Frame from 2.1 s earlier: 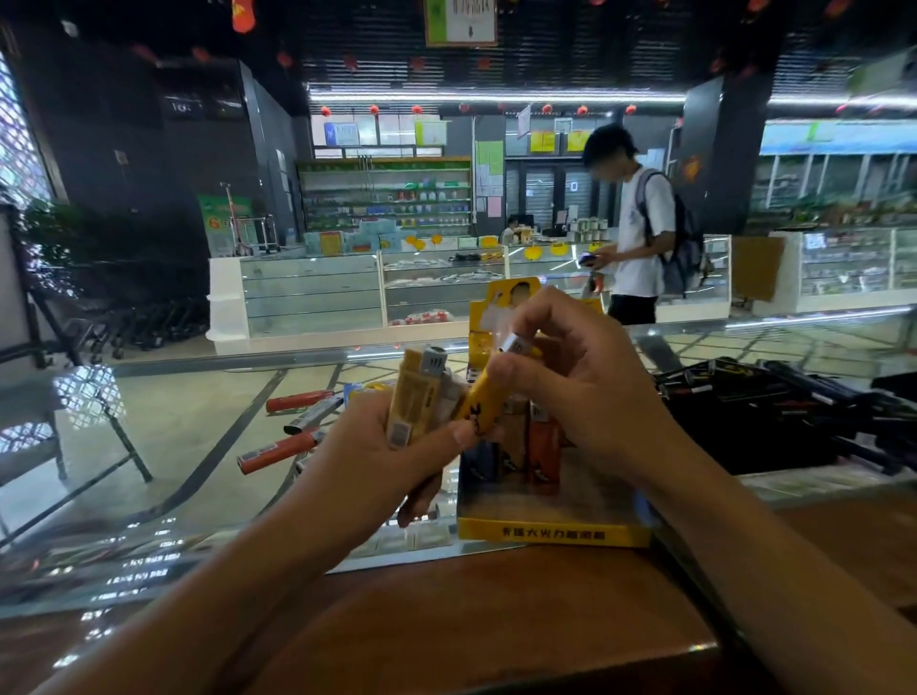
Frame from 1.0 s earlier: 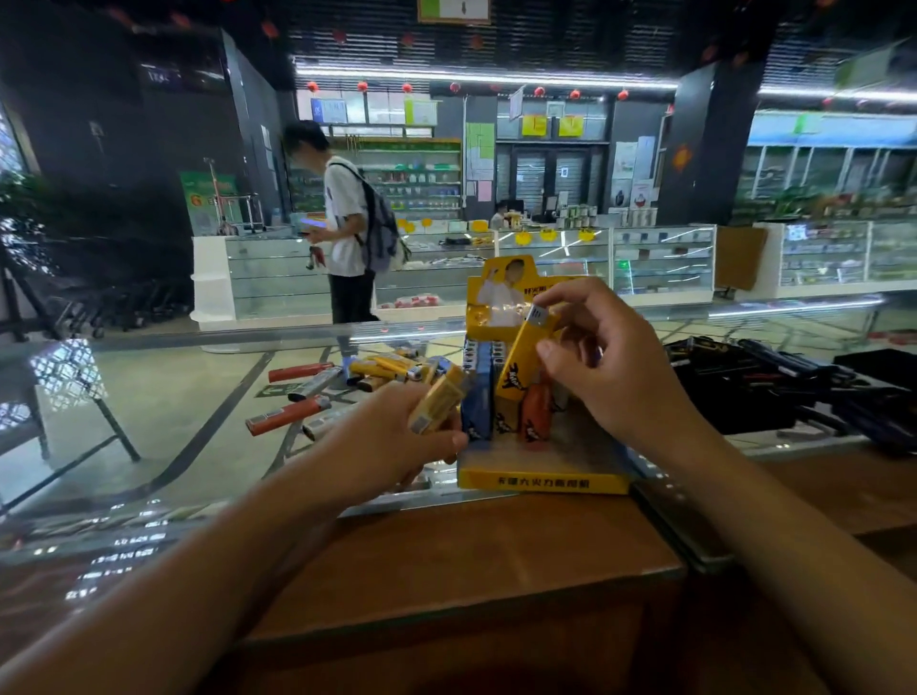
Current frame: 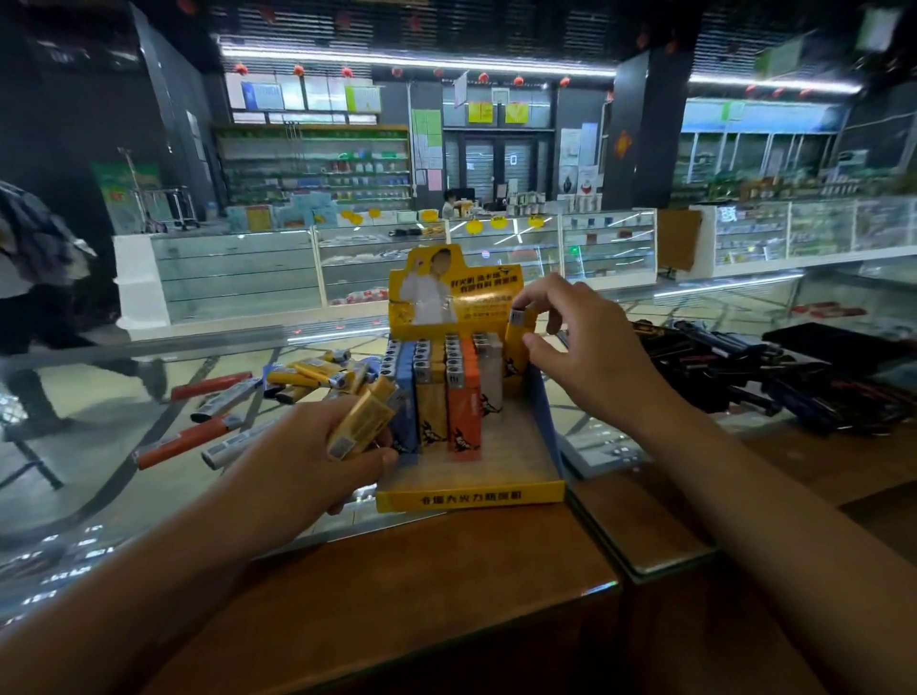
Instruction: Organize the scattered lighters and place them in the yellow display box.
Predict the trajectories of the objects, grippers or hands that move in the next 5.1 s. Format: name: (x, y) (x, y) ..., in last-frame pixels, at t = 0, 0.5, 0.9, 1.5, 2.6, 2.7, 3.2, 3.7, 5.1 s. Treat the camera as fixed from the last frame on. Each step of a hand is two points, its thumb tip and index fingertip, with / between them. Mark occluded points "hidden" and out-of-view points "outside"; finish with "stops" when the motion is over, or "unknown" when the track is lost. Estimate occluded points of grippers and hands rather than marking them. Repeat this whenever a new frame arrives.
yellow lighter: (516, 344) (512, 368) (513, 368) hidden hidden hidden hidden hidden hidden
white lighter: hidden hidden hidden (368, 394) (412, 375) (420, 380) (512, 318) (491, 386) hidden
tan lighter: (364, 418) (364, 418) (337, 391) (341, 389) (357, 383) (365, 385) (358, 398) (361, 401) (382, 362)
left hand: (395, 448)/(381, 455) (397, 447)/(378, 460) (375, 420)/(389, 422) (395, 430)/(395, 446) (401, 412)/(412, 415) (404, 409)/(415, 405) (380, 417)/(377, 430) (384, 422)/(379, 442) (398, 418)/(407, 386)
right hand: (523, 336)/(514, 307) (514, 345)/(507, 336) (528, 335)/(507, 298) (370, 396)/(371, 360) (442, 336)/(422, 314) (445, 336)/(426, 310) (546, 279)/(536, 265) (490, 355)/(493, 348) (394, 348)/(384, 296)

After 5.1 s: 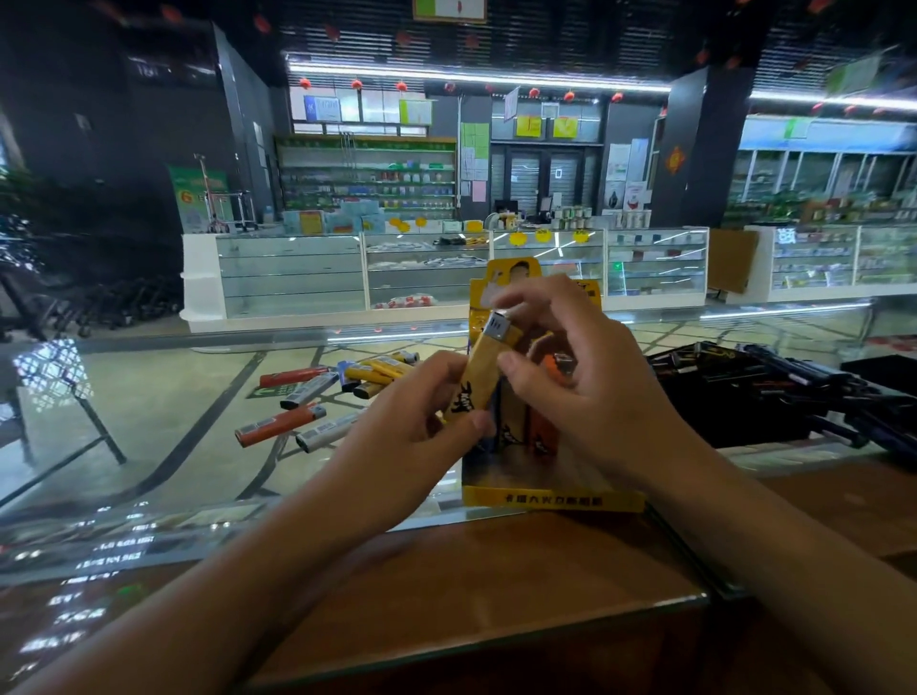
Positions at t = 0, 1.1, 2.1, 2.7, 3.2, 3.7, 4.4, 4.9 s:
tan lighter: (484, 365) (515, 416) stops
tan lighter: hidden hidden (372, 448) (372, 448) (372, 448) (377, 435) (385, 415) (403, 399)
white lighter: (330, 430) (330, 430) (330, 430) (330, 430) (330, 430) (339, 422) (351, 411) (313, 379)
gray-white lighter: (309, 388) (309, 388) hidden hidden hidden hidden hidden (350, 398)
orange-red lighter: (279, 424) (279, 424) (279, 424) (279, 424) (279, 424) hidden hidden (305, 488)
left hand: (492, 419)/(502, 389) (502, 491)/(475, 389) (340, 398)/(338, 400) (303, 407)/(297, 392) (367, 401)/(336, 381) (380, 457)/(378, 401) (385, 445)/(383, 412) (366, 392)/(379, 377)
right hand: (498, 353)/(493, 304) (511, 415)/(510, 378) (339, 510)/(342, 493) (349, 521)/(357, 509) (353, 531)/(360, 514) (376, 512)/(354, 491) (394, 442)/(388, 389) (404, 401)/(403, 381)

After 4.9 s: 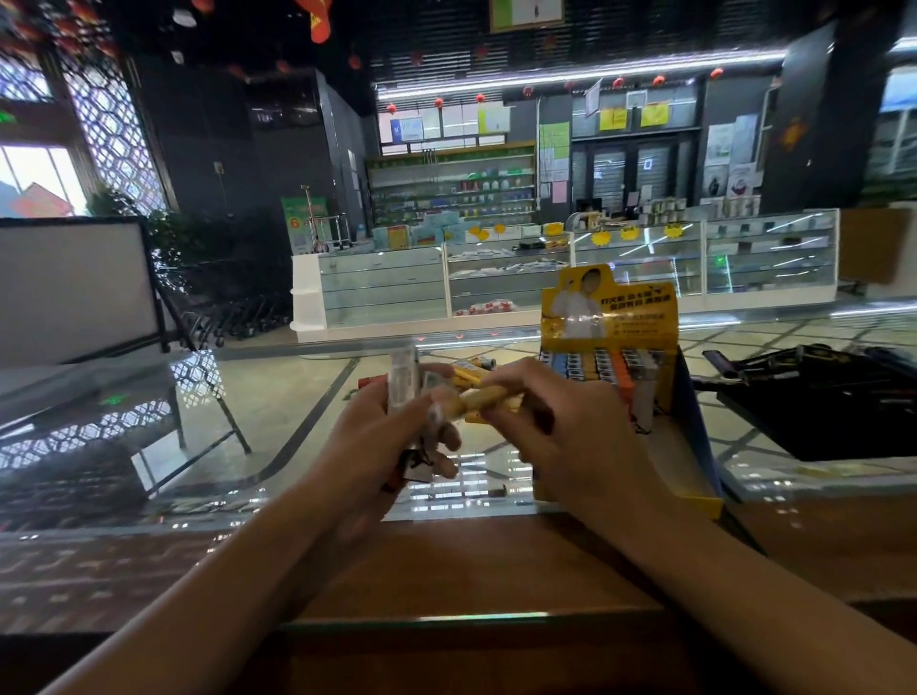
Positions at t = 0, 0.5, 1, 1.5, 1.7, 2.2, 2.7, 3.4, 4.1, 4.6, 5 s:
tan lighter: (477, 400) (531, 373) (619, 370) (585, 422) stops
white lighter: (403, 381) (480, 361) (507, 354) (495, 371) (488, 364) (507, 389) (530, 351) (556, 358) (654, 378) (643, 407) (643, 408)
gray-white lighter: (433, 398) hidden hidden hidden hidden hidden hidden hidden hidden hidden (514, 406)
orange-red lighter: (397, 473) hidden hidden hidden hidden hidden hidden hidden (509, 441) (511, 444) (495, 405)
left hand: (446, 393)/(457, 380) (527, 373)/(535, 369) (551, 372)/(539, 365) (533, 393)/(521, 378) (527, 388)/(519, 373) (550, 411)/(541, 402) (536, 389)/(524, 389) (558, 419)/(551, 435) (553, 480)/(542, 454) (556, 480)/(547, 459) (520, 435)/(548, 397)
right hand: (478, 401)/(477, 383) (537, 365)/(545, 416) (609, 350)/(625, 315) (567, 413)/(584, 383) (565, 407)/(579, 387) (527, 380)/(525, 336) (543, 322)/(543, 313) (572, 328)/(576, 304) (664, 344)/(671, 330) (632, 384)/(649, 372) (647, 365)/(640, 339)

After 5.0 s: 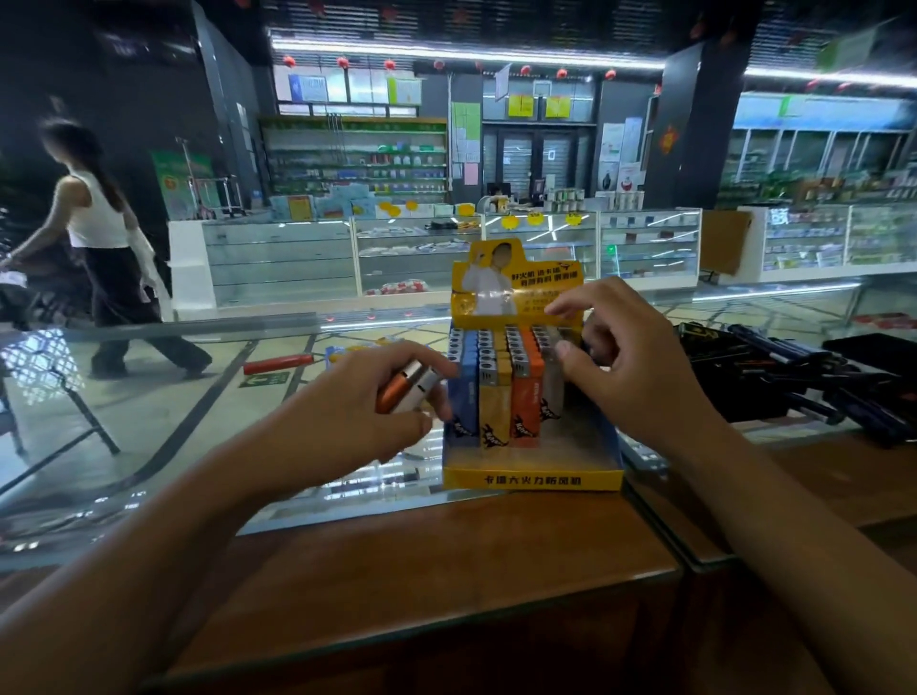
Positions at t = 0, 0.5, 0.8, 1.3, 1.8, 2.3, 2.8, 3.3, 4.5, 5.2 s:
gray-white lighter: (421, 387) (441, 360) (451, 361) (488, 380) (565, 361) (554, 394) stops
orange-red lighter: (398, 387) (395, 368) (400, 384) (421, 410) (407, 430) (406, 427) (424, 382) (421, 372) (461, 339) (590, 334)
left hand: (428, 418)/(458, 376) (448, 369)/(446, 378) (455, 388)/(457, 392) (467, 414)/(474, 407) (458, 447)/(440, 436) (459, 450)/(442, 444) (439, 405)/(473, 389) (439, 413)/(453, 354) (469, 392)/(465, 374) (470, 475)/(455, 382)
right hand: (556, 340)/(550, 313) (465, 338)/(463, 317) (475, 354)/(479, 335) (488, 361)/(494, 324) (569, 339)/(571, 316) (551, 368)/(561, 356) (577, 346)/(600, 308) (472, 340)/(485, 280) (460, 330)/(461, 278) (598, 316)/(613, 285)

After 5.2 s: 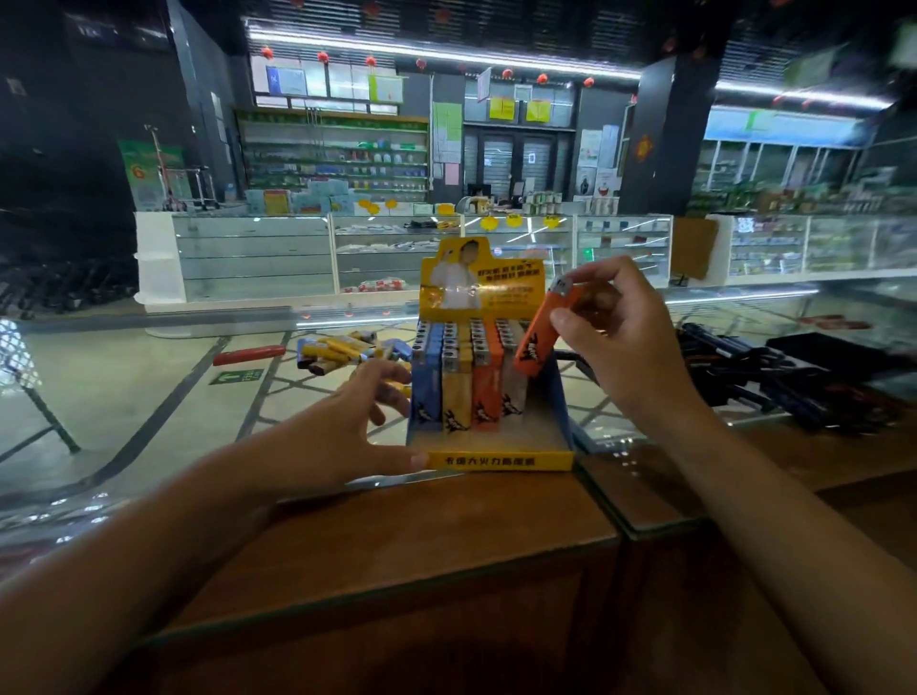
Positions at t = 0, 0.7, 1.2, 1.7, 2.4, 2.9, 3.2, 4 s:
orange-red lighter: (546, 327) (486, 395) stops
tan lighter: hidden hidden hidden hidden (367, 373) (333, 408) (332, 407) (344, 407)
yellow lighter: hidden hidden hidden (364, 389) (345, 414) (305, 466) stops
yellow lighter: hidden hidden hidden (370, 376) (356, 400) (312, 445) (310, 447) (320, 442)
bunch of yellow and blue lighters: hidden hidden hidden hidden hidden (291, 397) (288, 396) (316, 399)
left hand: (432, 458)/(422, 372) (431, 460)/(424, 378) (377, 361)/(386, 362) (378, 345)/(349, 317) (364, 384)/(365, 361) (318, 427)/(338, 393) (328, 405)/(333, 375) (336, 414)/(361, 389)
right hand: (555, 310)/(568, 282) (491, 388)/(490, 357) (503, 370)/(493, 338) (405, 435)/(407, 377) (422, 442)/(432, 412) (424, 448)/(427, 420) (415, 438)/(408, 380) (426, 429)/(412, 351)

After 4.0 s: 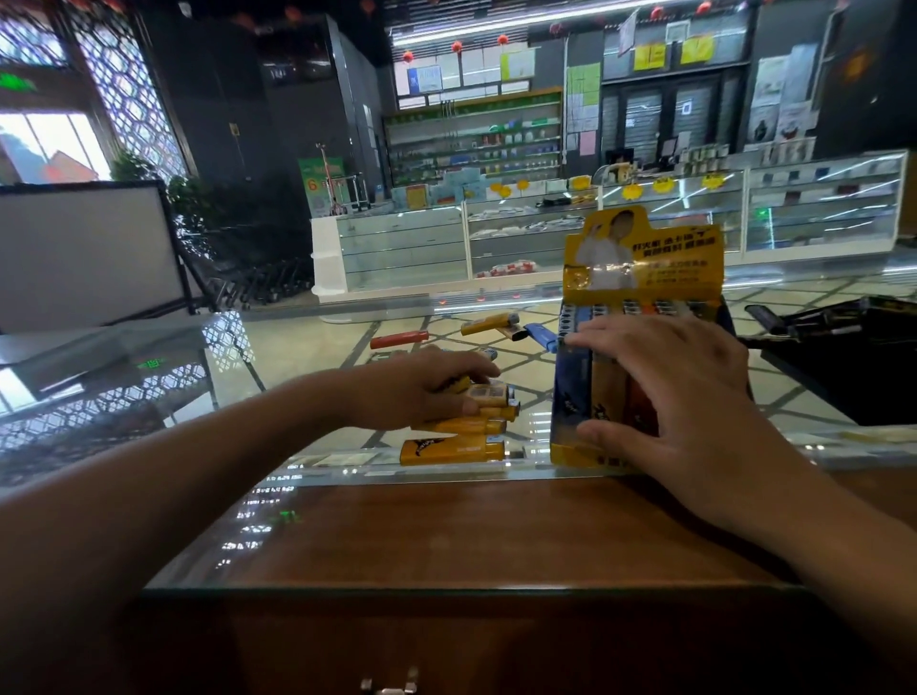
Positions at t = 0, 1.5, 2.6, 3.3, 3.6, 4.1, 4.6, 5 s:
yellow lighter: hidden (461, 337) (586, 261) (678, 281) (739, 304) (713, 332) (711, 343) hidden
tan lighter: (484, 393) (436, 304) (529, 279) (519, 306) (524, 317) (526, 317) (533, 315) (533, 314)
bunch of yellow and blue lighters: (458, 384) (416, 322) (503, 296) (494, 321) (499, 332) (504, 331) stops
left hand: (477, 399)/(500, 375) (460, 319)/(455, 317) (576, 296)/(554, 295) (556, 315)/(540, 324) (558, 326)/(541, 335) (564, 326)/(555, 331) (573, 329)/(562, 329) (574, 340)/(543, 338)
right hand: (576, 424)/(559, 338) (590, 390)/(612, 315) (602, 250)/(602, 227) (700, 232)/(708, 225) (762, 258)/(765, 248) (704, 314)/(714, 305) (720, 297)/(707, 264) (530, 327)/(529, 274)

